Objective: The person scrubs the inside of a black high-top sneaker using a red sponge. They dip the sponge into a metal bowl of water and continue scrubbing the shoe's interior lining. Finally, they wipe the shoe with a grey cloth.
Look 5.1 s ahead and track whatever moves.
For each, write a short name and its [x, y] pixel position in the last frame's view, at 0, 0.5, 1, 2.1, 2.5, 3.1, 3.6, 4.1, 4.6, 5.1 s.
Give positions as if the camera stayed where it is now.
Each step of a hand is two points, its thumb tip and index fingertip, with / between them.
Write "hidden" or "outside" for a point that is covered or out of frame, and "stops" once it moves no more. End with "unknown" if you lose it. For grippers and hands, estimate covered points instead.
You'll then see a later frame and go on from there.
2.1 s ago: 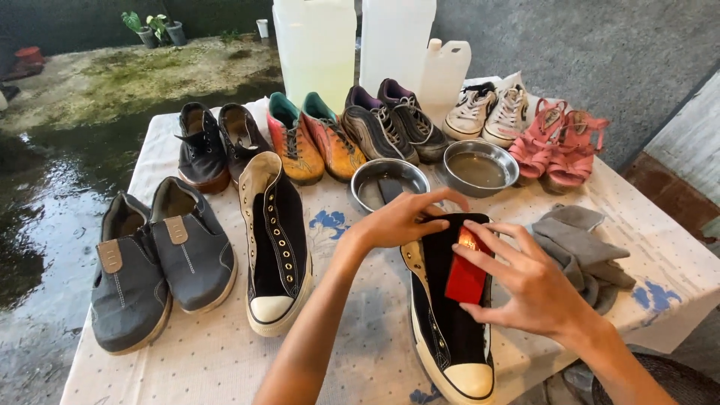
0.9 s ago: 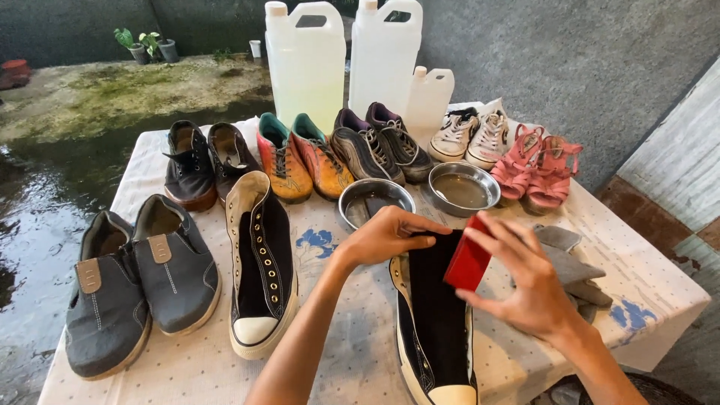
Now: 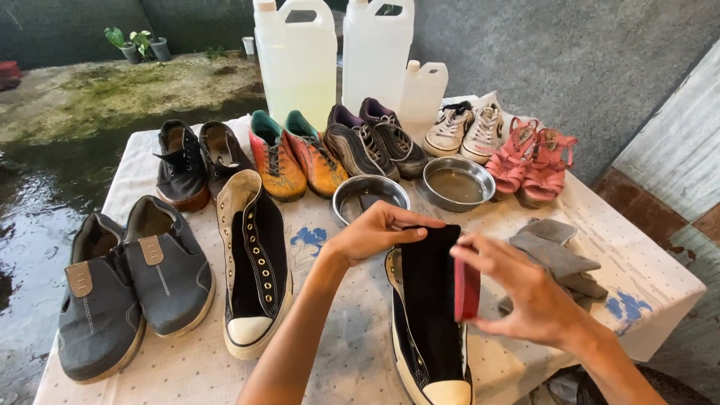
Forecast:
black high-top sneaker: [431, 315] [431, 326] [423, 327] [410, 331] [415, 328] [416, 323] [417, 320] stops
red scrubbing brush: [466, 281] [435, 283] [424, 306] [411, 305] [416, 306] [421, 298] [451, 270] [445, 274] [461, 257] [446, 270]
left hand: [426, 236]/[444, 223] [439, 233]/[456, 222] [444, 229]/[453, 220] [474, 238]/[484, 235] [466, 230]/[476, 226] [451, 224]/[460, 220] [439, 231]/[460, 210] [436, 235]/[454, 209] [440, 243]/[465, 216] [440, 241]/[466, 205]
right hand: [465, 313]/[455, 245] [436, 325]/[417, 277] [433, 340]/[406, 287] [406, 323]/[409, 280] [414, 332]/[408, 287] [416, 332]/[409, 284] [440, 303]/[444, 257] [436, 309]/[442, 258] [447, 289]/[468, 234] [435, 301]/[449, 249]

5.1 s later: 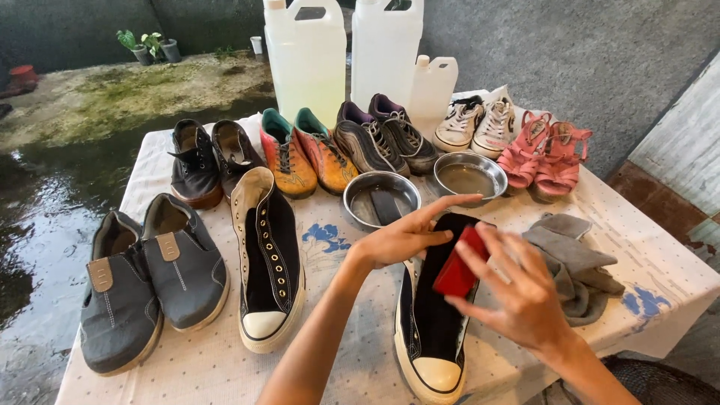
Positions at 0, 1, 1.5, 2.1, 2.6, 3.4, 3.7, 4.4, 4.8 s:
red scrubbing brush: [460, 263] [459, 271] [479, 248] [480, 248] [496, 246] [497, 250] [498, 250] [496, 246] [485, 262]
left hand: [454, 234]/[480, 198] [453, 229]/[478, 192] [452, 227]/[478, 197] [464, 239]/[474, 190] [474, 248]/[473, 172] [458, 221]/[466, 226] [469, 241]/[478, 219] [471, 238]/[479, 217] [468, 234]/[477, 215]
right hand: [449, 295]/[464, 242] [445, 295]/[466, 241] [456, 281]/[483, 225] [469, 282]/[489, 227] [481, 280]/[505, 226] [482, 287]/[501, 235] [486, 288]/[503, 236] [480, 279]/[495, 242] [477, 293]/[489, 241]

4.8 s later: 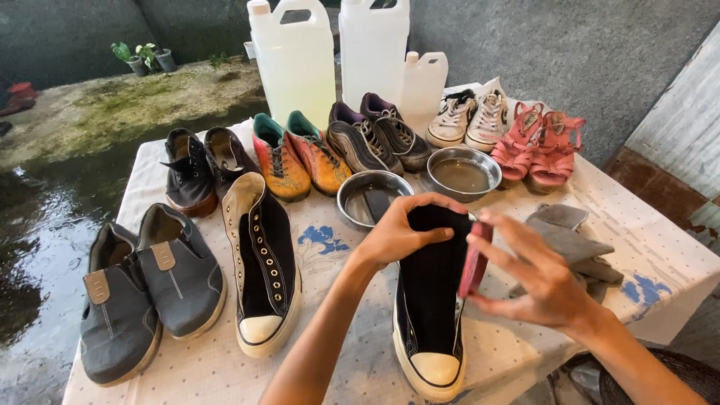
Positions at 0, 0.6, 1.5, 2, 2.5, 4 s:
red scrubbing brush: [474, 259] [532, 280] [529, 328] [537, 336] [502, 296] [473, 288]
left hand: [455, 232]/[464, 211] [427, 223]/[447, 226] [444, 293]/[443, 286] [446, 292]/[451, 272] [450, 288]/[448, 278] [427, 262]/[430, 248]
right hand: [468, 290]/[476, 237] [538, 324]/[543, 246] [568, 354]/[512, 293] [557, 373]/[533, 303] [514, 292]/[492, 282] [473, 326]/[478, 274]

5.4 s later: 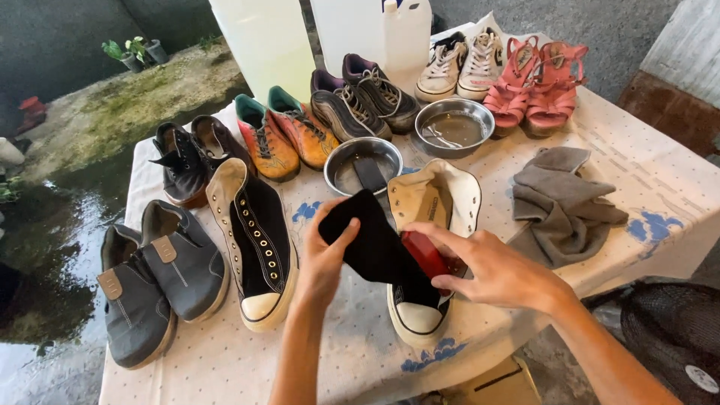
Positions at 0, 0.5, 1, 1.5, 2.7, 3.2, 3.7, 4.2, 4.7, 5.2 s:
black high-top sneaker: [421, 256] [418, 255] [414, 257] [409, 253] [390, 251] [387, 249] stops
red scrubbing brush: [425, 258] [427, 255] [410, 258] [392, 248] [368, 244] [363, 246] [362, 245] [347, 236] [345, 238] [355, 253]
left hand: [361, 223]/[357, 204] [364, 208]/[367, 207] [350, 218]/[348, 199] [333, 212]/[345, 210] [306, 200]/[330, 219] [293, 206]/[317, 221] [286, 214]/[313, 230] [282, 216]/[315, 235] [292, 210]/[322, 233] [294, 209]/[320, 228]
right hand: [431, 298]/[400, 232] [425, 280]/[406, 212] [418, 283]/[385, 221] [401, 275]/[369, 217] [379, 277]/[360, 221] [377, 280]/[347, 225] [375, 278]/[345, 222] [355, 263]/[324, 207] [354, 266]/[324, 212] [362, 277]/[327, 219]

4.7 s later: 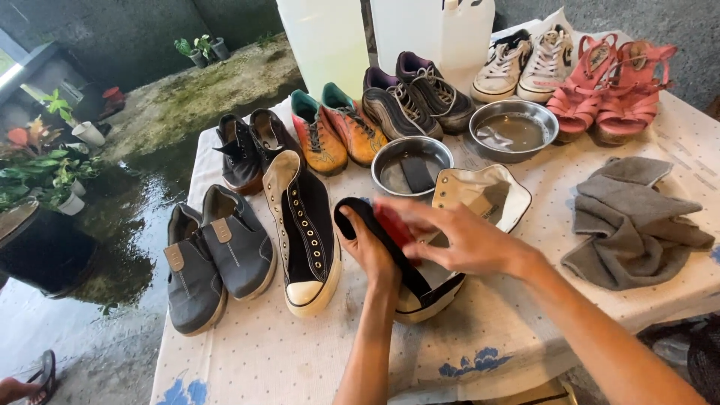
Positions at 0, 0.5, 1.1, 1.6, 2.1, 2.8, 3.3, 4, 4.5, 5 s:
black high-top sneaker: [436, 247] [433, 245] [433, 244] [437, 246] [437, 250] [532, 297] [551, 287] [525, 292] [490, 273] [489, 279]
red scrubbing brush: [395, 231] [404, 246] [403, 245] [407, 239] [460, 201] [683, 261] [633, 403] [605, 348] [593, 325] [583, 266]
left hand: [345, 199]/[372, 223] [346, 198]/[369, 218] [357, 198]/[373, 200] [350, 199]/[366, 199] [392, 189]/[396, 188] [608, 229]/[610, 228] [645, 222]/[653, 227] [563, 212]/[541, 201] [511, 180]/[491, 181] [561, 155]/[562, 155]
right hand: [402, 258]/[376, 203] [409, 271]/[378, 210] [402, 266]/[371, 208] [413, 269]/[386, 209] [456, 241]/[485, 158] [711, 285]/[663, 220] outside/[608, 375] outside [611, 351]/[595, 295] [556, 290]/[611, 265]

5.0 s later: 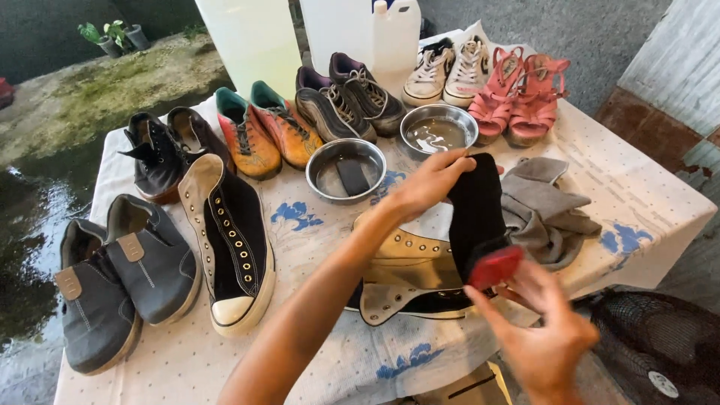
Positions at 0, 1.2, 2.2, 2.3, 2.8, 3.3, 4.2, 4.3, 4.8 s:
black high-top sneaker: [419, 281] [400, 272] [402, 268] [405, 267] [427, 258] [414, 258] [422, 260] [417, 263] [411, 269]
red scrubbing brush: [494, 264] [432, 223] [443, 230] [469, 222] [484, 194] [454, 193] [464, 197] stops
grey cloth: [544, 214] [544, 214] [544, 214] [544, 214] [544, 214] [544, 214] [577, 231] [542, 240] [532, 236]
left hand: [475, 162]/[477, 162] [470, 154]/[448, 167] [456, 148]/[430, 156] [440, 149]/[417, 159] [403, 244]/[387, 263] [407, 268]/[414, 264] [364, 236]/[417, 213] [384, 234]/[425, 214] [400, 230]/[446, 242]
right hand: [473, 288]/[516, 262] [436, 244]/[457, 207] [440, 249]/[467, 210] [464, 240]/[499, 207] [471, 212]/[496, 188] [451, 211]/[462, 178] [577, 218]/[578, 198] [542, 219]/[538, 205] [498, 231]/[515, 219]

